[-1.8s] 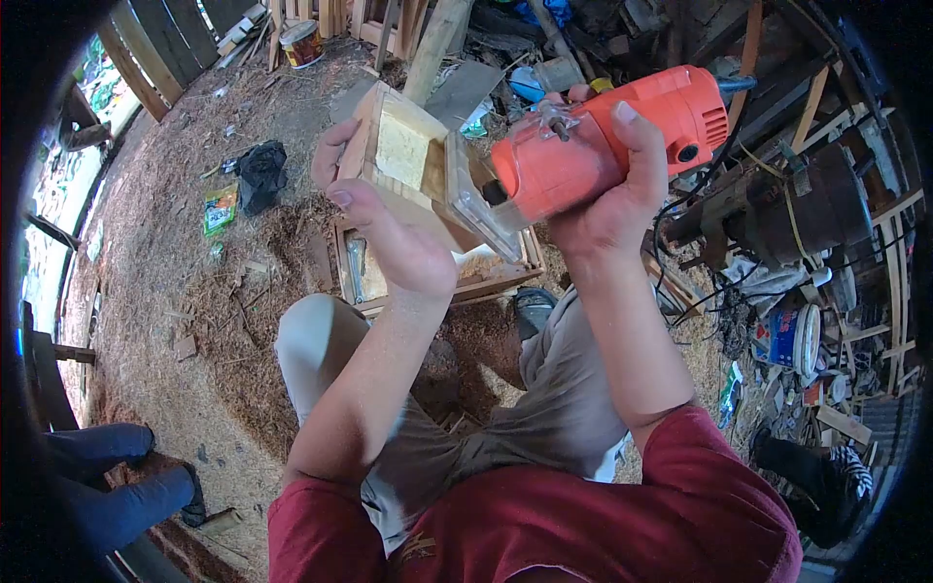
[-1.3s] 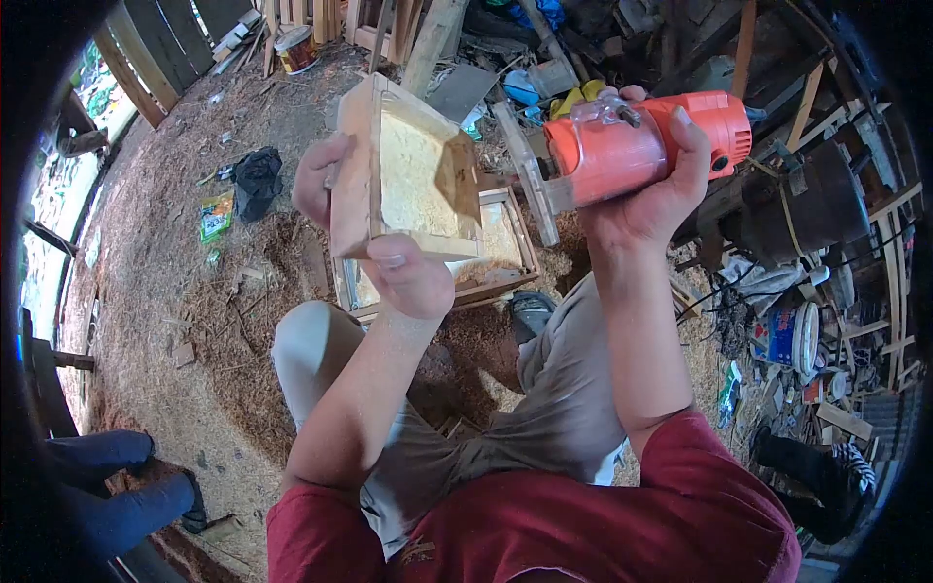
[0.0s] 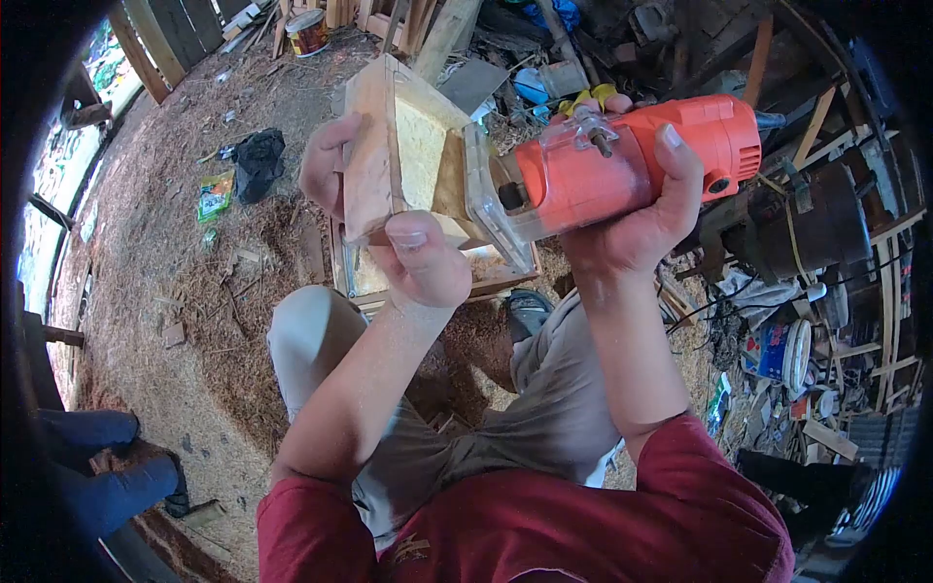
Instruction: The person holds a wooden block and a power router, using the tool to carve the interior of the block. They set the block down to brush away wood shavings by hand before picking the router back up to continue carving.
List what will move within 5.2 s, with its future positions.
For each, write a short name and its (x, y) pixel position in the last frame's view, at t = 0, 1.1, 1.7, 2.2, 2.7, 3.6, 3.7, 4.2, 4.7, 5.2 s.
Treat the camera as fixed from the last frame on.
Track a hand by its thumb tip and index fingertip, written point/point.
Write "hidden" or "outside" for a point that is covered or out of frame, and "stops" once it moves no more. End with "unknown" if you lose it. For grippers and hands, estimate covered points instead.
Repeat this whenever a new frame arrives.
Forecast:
orange power router: (620, 166) (616, 164) (616, 163) (658, 164) (639, 170) (689, 157) (702, 158) (712, 160) (706, 158) (695, 157)
small hollow wooden block: (411, 154) (405, 152) (403, 152) (421, 190) (434, 199) (467, 175) (474, 160) (498, 150) (483, 144) (487, 139)
left hand: (403, 226)/(356, 111) (417, 225)/(364, 106) (411, 224)/(352, 109) (456, 327)/(331, 134) (468, 307)/(344, 126) (410, 163)/(448, 150) (423, 148)/(461, 140) (435, 140)/(483, 132) (453, 156)/(427, 124) (485, 158)/(414, 93)
right hand: (675, 134)/(628, 102) (668, 132)/(633, 99) (669, 133)/(631, 99) (737, 147)/(675, 103) (715, 148)/(638, 106) (747, 143)/(700, 109) (759, 149)/(711, 112) (757, 147)/(720, 117) (749, 142)/(723, 119) (740, 140)/(699, 109)

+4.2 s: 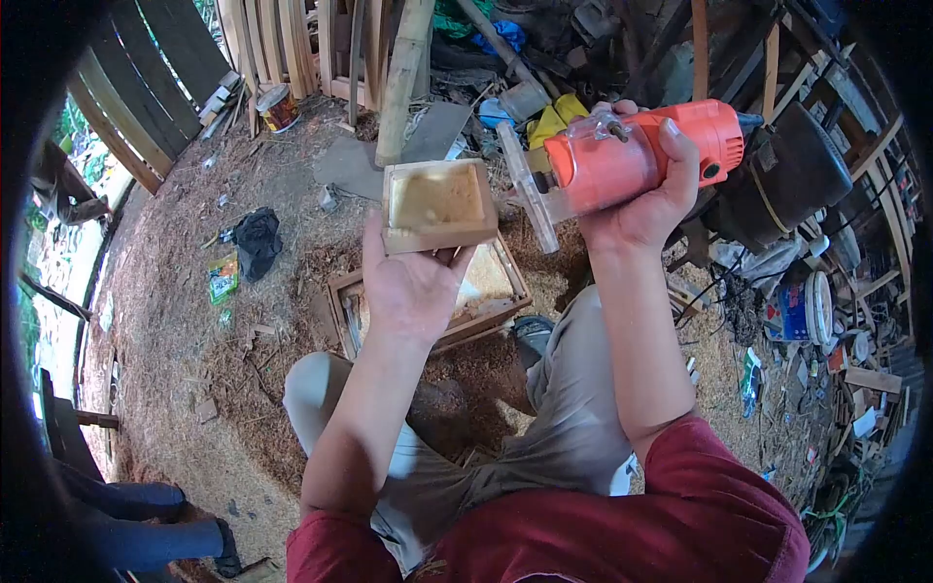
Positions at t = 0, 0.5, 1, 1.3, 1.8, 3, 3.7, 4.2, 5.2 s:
orange power router: (630, 157) (625, 157) (609, 161) (599, 163) (584, 164) (560, 172) (561, 169) (591, 163) (545, 167)
small hollow wooden block: (437, 206) (419, 206) (406, 209) (402, 218) (380, 224) (369, 229) (368, 231) (373, 224) (356, 230)
left hand: (378, 213)/(423, 192) (393, 225)/(371, 199) (407, 227)/(341, 184) (413, 235)/(343, 192) (408, 249)/(332, 199) (391, 236)/(327, 200) (385, 236)/(331, 197) (389, 228)/(327, 196) (370, 228)/(324, 197)
right hand: (670, 127)/(632, 108) (662, 126)/(636, 109) (644, 129)/(605, 110) (631, 128)/(595, 112) (616, 128)/(577, 109) (577, 132)/(552, 118) (579, 130)/(554, 114) (629, 127)/(591, 109) (555, 131)/(534, 115)

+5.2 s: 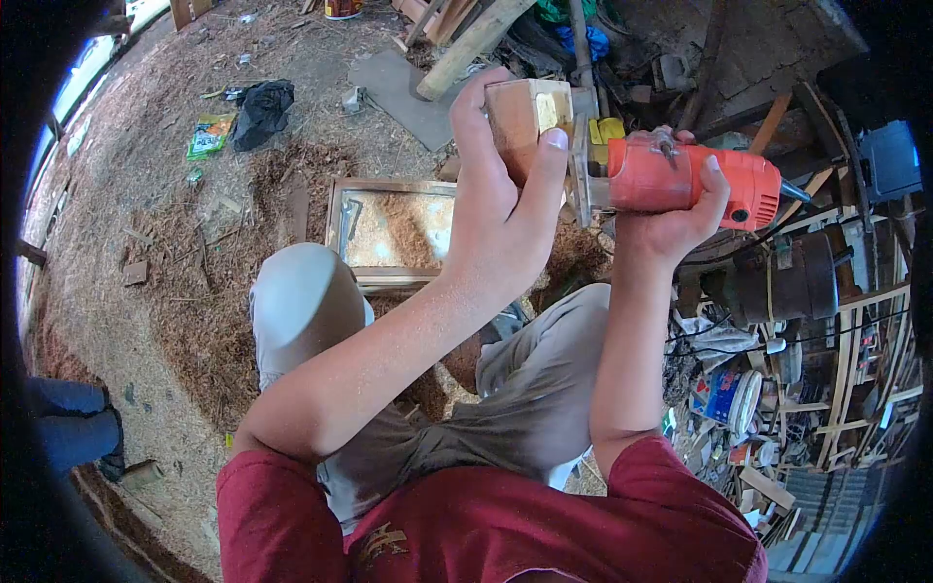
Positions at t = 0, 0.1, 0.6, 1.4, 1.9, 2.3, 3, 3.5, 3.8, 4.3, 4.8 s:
orange power router: (678, 179) (678, 180) (675, 179) (675, 178) (675, 177) (673, 176) (695, 189) (682, 182) stops
left hand: (552, 136)/(510, 77) (548, 135)/(506, 76) (548, 137)/(508, 82) (546, 136)/(509, 82) (545, 135)/(508, 83) (546, 136)/(506, 82) (554, 138)/(511, 83) (553, 135)/(513, 80) (551, 139)/(510, 80) (544, 137)/(503, 80) (542, 133)/(491, 76)
right hand: (712, 162)/(685, 136) (712, 162)/(686, 137) (708, 160)/(682, 137) (706, 158)/(681, 135) (704, 156)/(683, 136) (703, 156)/(681, 135) (737, 181)/(709, 149) (718, 166)/(691, 142) (709, 161)/(684, 139) stops

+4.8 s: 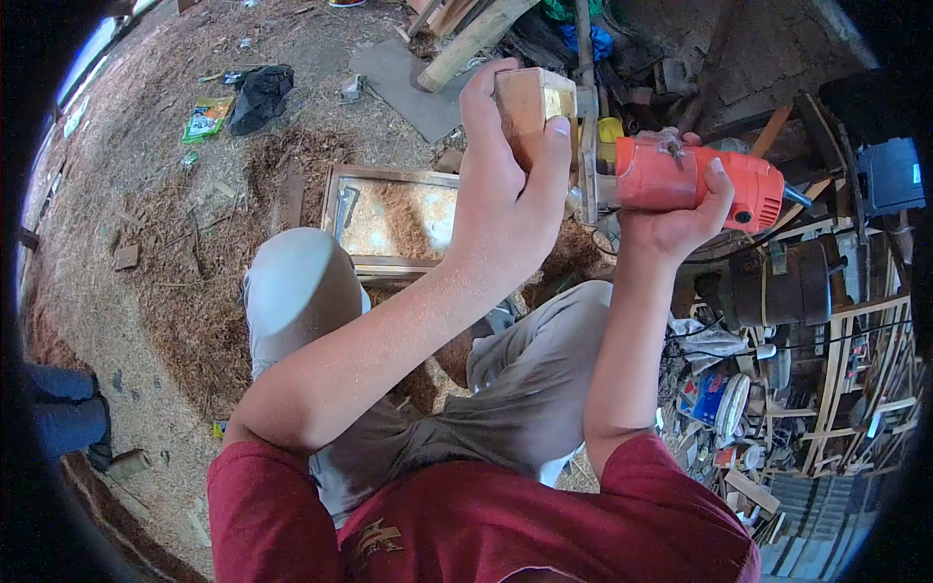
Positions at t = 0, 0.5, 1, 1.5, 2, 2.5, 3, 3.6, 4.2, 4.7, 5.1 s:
orange power router: (684, 179) (687, 182) (700, 190) (690, 185) (681, 179) (675, 180) (676, 179) (680, 182) (683, 181) (703, 187) (686, 183)
left hand: (558, 126)/(509, 65) (561, 139)/(527, 80) (559, 138)/(530, 74) (559, 139)/(526, 65) (552, 137)/(517, 64) (549, 130)/(503, 57) (545, 125)/(503, 54) (551, 129)/(509, 62) (555, 131)/(516, 57) (554, 133)/(522, 60) (564, 134)/(525, 63)
right hand: (715, 164)/(692, 140) (726, 173)/(699, 142) (737, 184)/(712, 154) (725, 173)/(699, 146) (714, 168)/(689, 141) (707, 165)/(684, 137) (710, 167)/(686, 138) (716, 174)/(690, 140) (717, 172)/(691, 141) (743, 184)/(715, 148) (722, 174)/(695, 143)

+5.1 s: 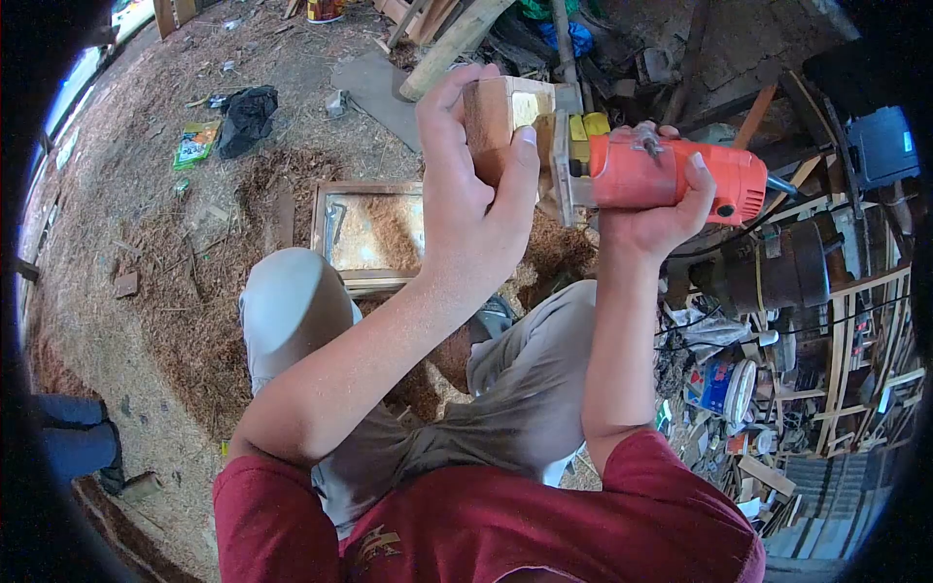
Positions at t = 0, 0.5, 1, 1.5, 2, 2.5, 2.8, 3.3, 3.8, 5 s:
orange power router: (662, 173) (651, 169) (661, 172) (668, 176) (653, 170) (648, 165) (655, 166) (657, 171) (648, 169) (708, 203)
small hollow wooden block: (510, 127) (494, 122) (516, 136) (521, 142) (493, 123) (487, 120) (502, 130) (503, 131) (489, 123) (537, 167)
left hand: (524, 138)/(477, 71) (510, 131)/(462, 71) (523, 142)/(481, 84) (532, 150)/(492, 89) (510, 136)/(461, 79) (506, 132)/(458, 75) (520, 143)/(474, 84) (517, 143)/(475, 86) (506, 132)/(461, 80) (501, 152)/(485, 100)
right hand: (698, 161)/(669, 132) (685, 153)/(659, 128) (694, 154)/(670, 128) (701, 158)/(676, 136) (685, 150)/(660, 128) (679, 148)/(654, 126) (687, 147)/(662, 126) (689, 152)/(665, 131) (678, 150)/(654, 128) (754, 203)/(726, 168)

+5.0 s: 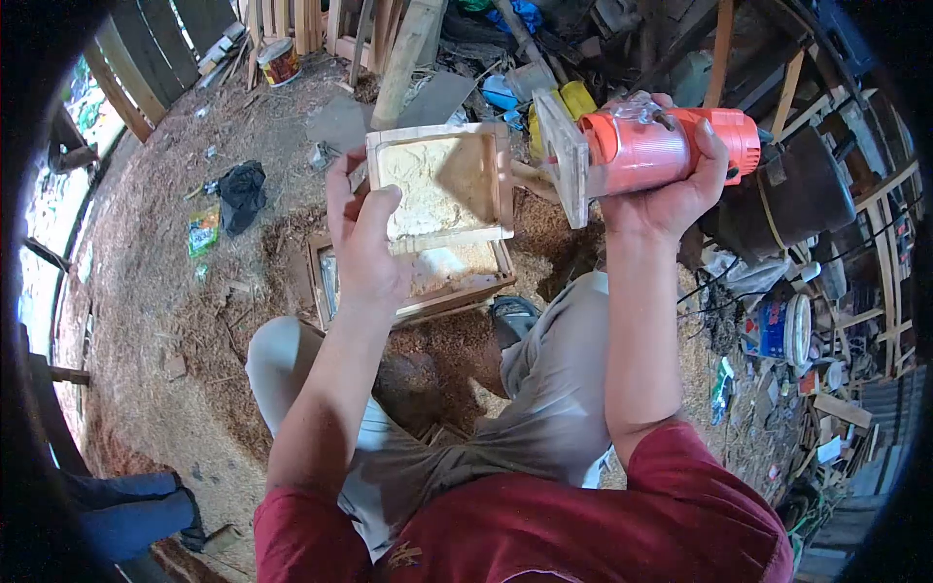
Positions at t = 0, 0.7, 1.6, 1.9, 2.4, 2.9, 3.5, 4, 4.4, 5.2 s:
orange power router: (653, 150) (661, 150) (838, 394) (898, 352) (659, 98) (664, 141) (670, 106) (573, 123) (537, 117) (478, 154)
small hollow wooden block: (440, 185) (452, 199) (424, 371) (448, 371) (436, 229) (426, 223) (417, 213) (419, 201) (404, 202) (429, 237)
left hand: (391, 188)/(370, 141) (402, 191)/(416, 182) (341, 360)/(405, 336) (314, 351)/(384, 332) (381, 212)/(395, 170) (358, 188)/(388, 182) (348, 179)/(403, 143) (348, 192)/(418, 163) (345, 187)/(414, 151) (352, 193)/(428, 174)

